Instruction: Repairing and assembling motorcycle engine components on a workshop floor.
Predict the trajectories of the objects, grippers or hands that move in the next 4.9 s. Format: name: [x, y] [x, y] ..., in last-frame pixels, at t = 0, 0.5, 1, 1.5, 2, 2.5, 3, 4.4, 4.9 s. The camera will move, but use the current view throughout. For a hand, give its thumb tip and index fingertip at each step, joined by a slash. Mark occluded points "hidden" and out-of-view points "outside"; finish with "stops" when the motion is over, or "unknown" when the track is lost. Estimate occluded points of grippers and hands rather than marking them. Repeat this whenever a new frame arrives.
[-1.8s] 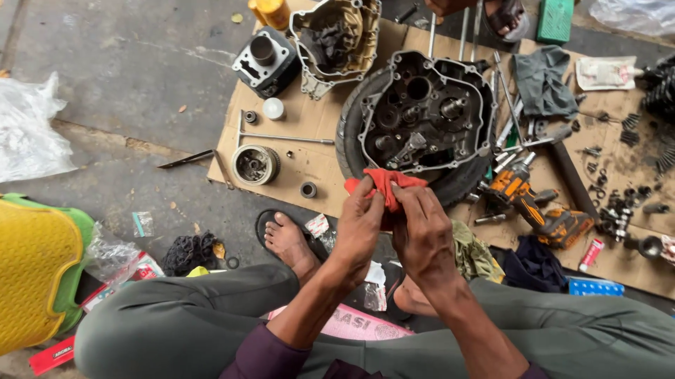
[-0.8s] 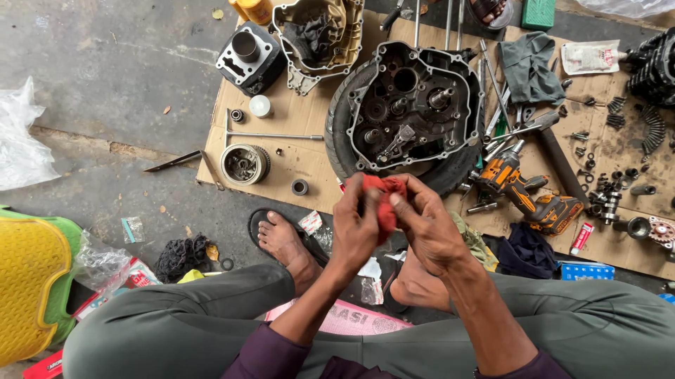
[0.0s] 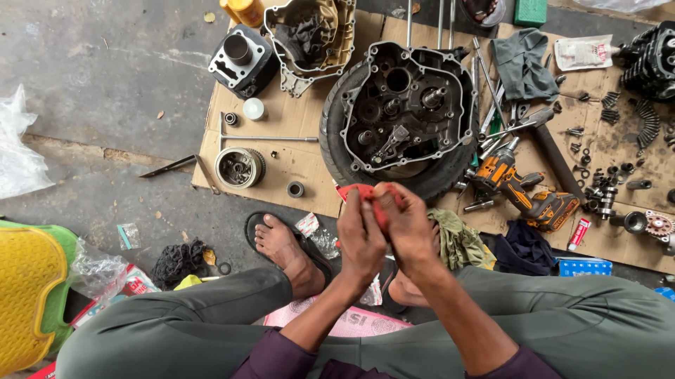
red cloth rag: [371, 200] [379, 207] [377, 198] [376, 197] [368, 206] [374, 209] [374, 186] [289, 177] [289, 177]
small metal part with bolt: hidden hidden hidden [382, 197] [348, 183] [341, 195] hidden [312, 164] [340, 141]
left hand: [368, 200]/[370, 198] [368, 185]/[372, 197] [376, 188]/[375, 185] [384, 198]/[375, 189] [350, 180]/[362, 171] [337, 184]/[348, 176] [349, 194]/[363, 177] [317, 170]/[312, 125] [338, 148]/[321, 116]
right hand: [383, 187]/[372, 199] [383, 189]/[370, 203] [385, 189]/[369, 187] [390, 183]/[373, 193] [370, 197]/[365, 197] [375, 194]/[371, 196] [353, 220]/[349, 203] [319, 170]/[318, 153] [346, 139]/[344, 130]

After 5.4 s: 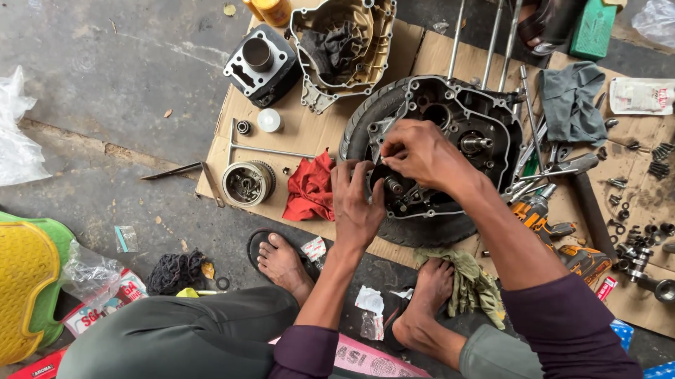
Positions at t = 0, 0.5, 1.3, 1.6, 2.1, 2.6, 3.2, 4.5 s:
left hand: [378, 181]/[370, 164] [376, 165]/[368, 154] [374, 164]/[369, 151] [374, 162]/[367, 150] [372, 162]/[380, 146] [372, 168]/[373, 151] [369, 165]/[362, 154] [369, 164]/[365, 151]

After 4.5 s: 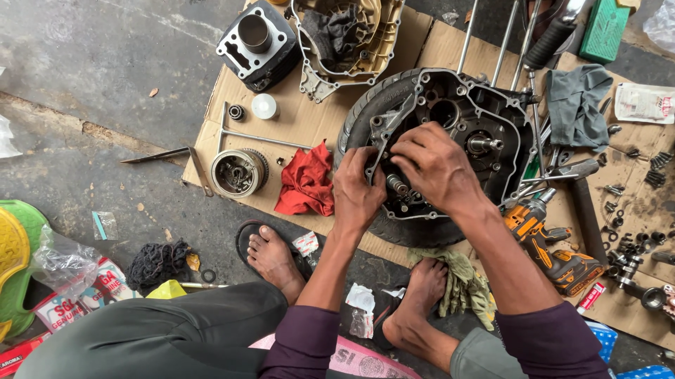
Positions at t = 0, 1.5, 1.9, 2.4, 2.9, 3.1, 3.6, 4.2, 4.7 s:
right hand: [397, 160]/[397, 149] [404, 156]/[394, 153] [398, 153]/[403, 151] [395, 165]/[394, 149] [395, 163]/[396, 152] [400, 154]/[403, 146] [397, 155]/[399, 146] [430, 125]/[420, 120] [412, 144]/[404, 136]

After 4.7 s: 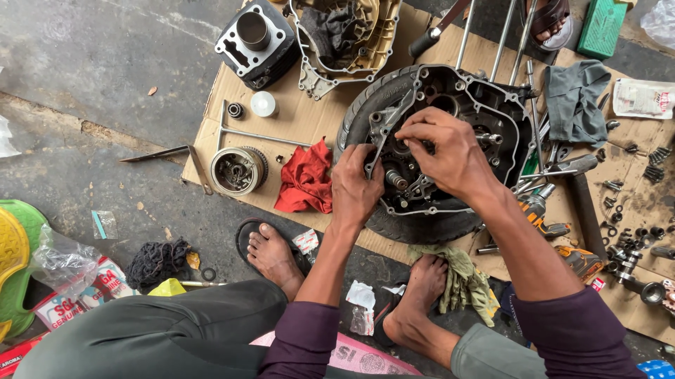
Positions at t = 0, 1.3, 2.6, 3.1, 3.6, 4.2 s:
red cloth rag: [305, 180] [305, 180] [305, 180] [305, 180] [289, 194] [318, 191]
left hand: [377, 159]/[373, 148] [376, 165]/[376, 147] [379, 167]/[375, 139] [312, 143]/[311, 140] [324, 172]/[321, 172] [313, 117]/[312, 118]
right hand: [410, 142]/[402, 133] [389, 156]/[392, 142] [393, 160]/[390, 148] [388, 159]/[390, 148] [384, 158]/[386, 147] [381, 159]/[386, 147]

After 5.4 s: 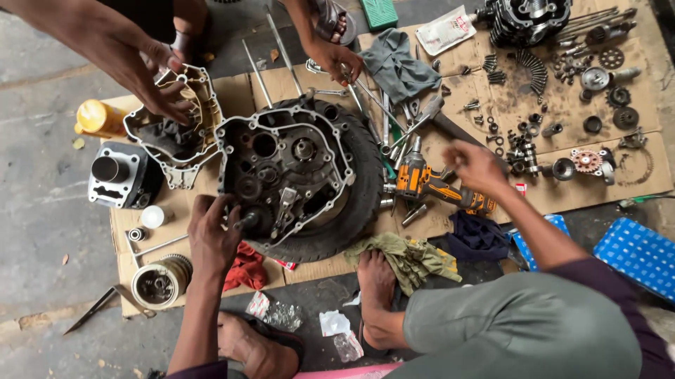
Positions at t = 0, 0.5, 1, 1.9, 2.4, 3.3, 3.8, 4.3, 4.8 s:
steel T-handle socket wrench: [384, 112] [383, 106] [461, 62] [244, 179] [267, 183] [255, 142] [243, 156] [252, 157] [230, 143]
left hand: [239, 211]/[235, 197] [240, 215]/[241, 199] [229, 212]/[233, 193] [214, 191]/[227, 203] [234, 180]/[243, 179] [217, 161]/[234, 174] [211, 160]/[229, 181] [246, 176]/[246, 173] [230, 171]/[236, 166]
right hand: [456, 168]/[446, 163] [409, 128]/[395, 127] [468, 65]/[470, 60] [170, 205]/[146, 199] [205, 194]/[180, 178] [188, 198]/[229, 170] [178, 211]/[194, 186] [206, 204]/[182, 187] [192, 204]/[206, 186]

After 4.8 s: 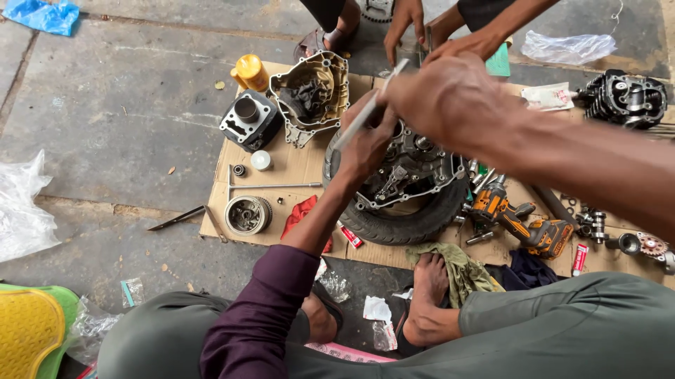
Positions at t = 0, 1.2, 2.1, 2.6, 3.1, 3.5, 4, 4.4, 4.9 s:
steel T-handle socket wrench: [378, 100] [374, 125] [321, 120] [297, 138] [302, 105] [302, 98] [318, 106] [302, 41] [319, 224]
left hand: [395, 105]/[396, 106] [384, 99]/[386, 90] [289, 108]/[290, 94] [231, 134]/[236, 124] [243, 32]/[231, 38] [244, 26]/[225, 18] [253, 56]/[259, 46] [304, 142]/[306, 132] [316, 217]/[317, 220]
right hand: [402, 94]/[404, 93] [392, 166]/[404, 168] [343, 118]/[338, 70] [318, 121]/[315, 113] [312, 103]/[313, 100] [310, 96]/[313, 95] [338, 74]/[333, 78] [384, 74]/[355, 72] [597, 195]/[588, 193]

